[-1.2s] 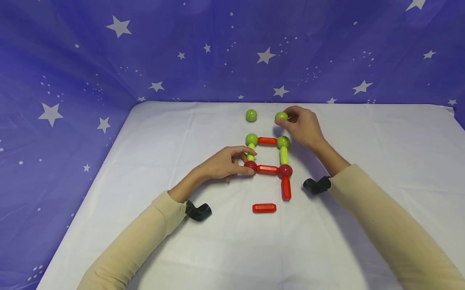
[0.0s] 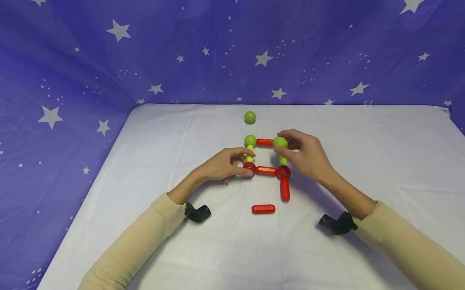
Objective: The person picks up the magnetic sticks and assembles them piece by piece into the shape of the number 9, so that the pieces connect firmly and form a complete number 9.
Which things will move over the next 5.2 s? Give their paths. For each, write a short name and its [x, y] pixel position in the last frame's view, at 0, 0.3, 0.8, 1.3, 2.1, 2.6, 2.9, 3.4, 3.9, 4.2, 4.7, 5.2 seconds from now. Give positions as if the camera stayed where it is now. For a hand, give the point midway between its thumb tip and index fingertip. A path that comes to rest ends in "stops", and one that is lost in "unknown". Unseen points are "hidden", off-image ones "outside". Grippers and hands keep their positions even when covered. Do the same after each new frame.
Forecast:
green magnetic ball: [280, 144] [282, 145] [286, 162] [288, 184] [288, 207] stops
left hand: [252, 167] [252, 167] [252, 167] [253, 166] [253, 166] [253, 166] [253, 166] [252, 166] [253, 166] [251, 165] [253, 187] [261, 213]
right hand: [276, 143] [280, 147] [283, 165] [284, 186] [284, 211] stops

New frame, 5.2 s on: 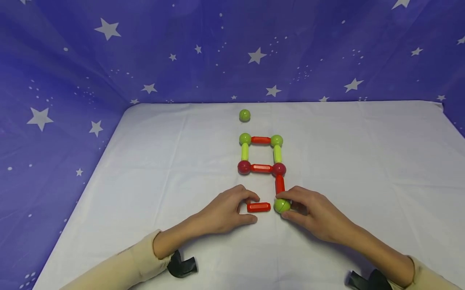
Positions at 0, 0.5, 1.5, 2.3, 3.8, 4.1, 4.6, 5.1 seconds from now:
left hand: [256, 212] [257, 211] [259, 206] [259, 206] [259, 206] [258, 205] [238, 156] [231, 108]

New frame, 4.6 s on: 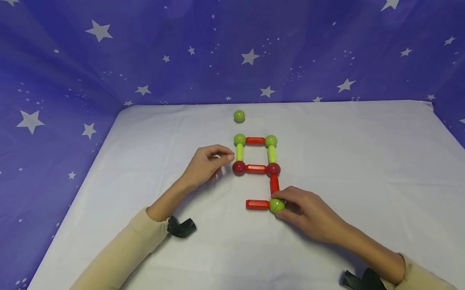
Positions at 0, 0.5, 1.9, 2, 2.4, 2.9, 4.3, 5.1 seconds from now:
green magnetic ball: [239, 117] [239, 117] [238, 118] [238, 118] [238, 118] [235, 117] [224, 157] [233, 201]
left hand: [233, 156] [225, 109] [240, 117] [239, 116] [239, 117] [236, 115] [225, 159] [234, 203]

